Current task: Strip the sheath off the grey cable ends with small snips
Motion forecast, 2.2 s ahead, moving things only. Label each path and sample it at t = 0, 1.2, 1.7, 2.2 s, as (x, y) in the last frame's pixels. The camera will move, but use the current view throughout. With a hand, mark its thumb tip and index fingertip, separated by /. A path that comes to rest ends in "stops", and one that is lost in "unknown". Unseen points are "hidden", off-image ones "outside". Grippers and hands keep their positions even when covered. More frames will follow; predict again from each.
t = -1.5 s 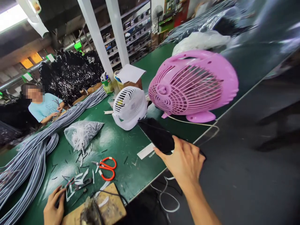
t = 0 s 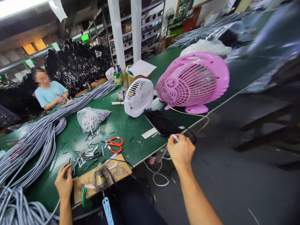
grey cable with stripped end: (56, 207) (58, 218) (82, 183) (82, 183)
black smartphone: (163, 123) hidden hidden outside
left hand: (70, 168)/(71, 165) (66, 195)/(69, 190) unknown

